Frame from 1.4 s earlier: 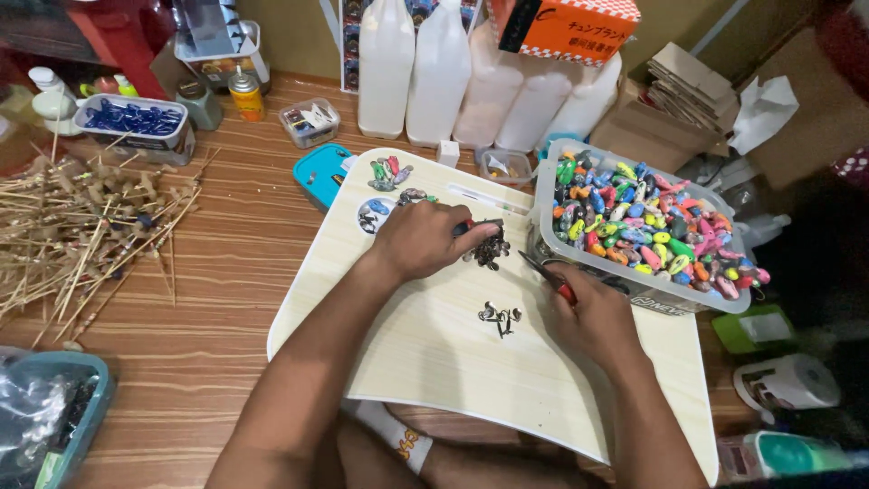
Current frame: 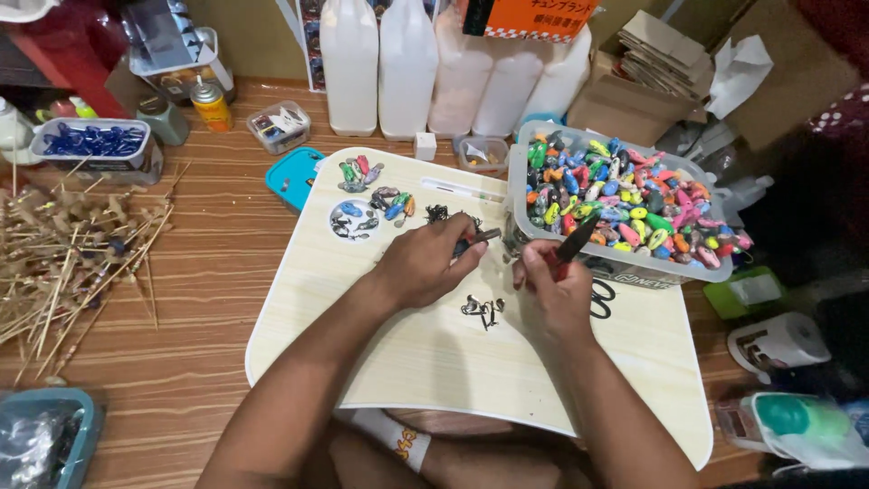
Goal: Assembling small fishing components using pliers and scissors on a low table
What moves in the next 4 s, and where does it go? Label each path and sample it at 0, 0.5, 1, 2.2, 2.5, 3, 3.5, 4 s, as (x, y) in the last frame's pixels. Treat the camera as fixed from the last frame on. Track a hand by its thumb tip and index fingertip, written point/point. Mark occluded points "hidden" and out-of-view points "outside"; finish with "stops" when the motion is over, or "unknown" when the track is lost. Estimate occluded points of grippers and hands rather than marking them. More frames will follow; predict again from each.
red-handled pointed pliers: (570, 247) (588, 242) (581, 257) (552, 277) (547, 283) (579, 266) (563, 266) (548, 281)
black and red pliers: (471, 242) (472, 267) hidden (448, 290) hidden hidden hidden hidden
left hand: (481, 250)/(467, 242) (471, 283)/(459, 256) (489, 263)/(483, 245) (488, 231)/(492, 231) (498, 251)/(500, 248) (475, 296)/(470, 287) (472, 297)/(467, 293) (496, 267)/(497, 258)
right hand: (527, 249)/(519, 255) (557, 241)/(548, 248) (539, 250)/(534, 252) (515, 268)/(516, 264) (514, 273)/(520, 266) (573, 283)/(576, 276) (560, 283)/(558, 263) (521, 265)/(526, 259)

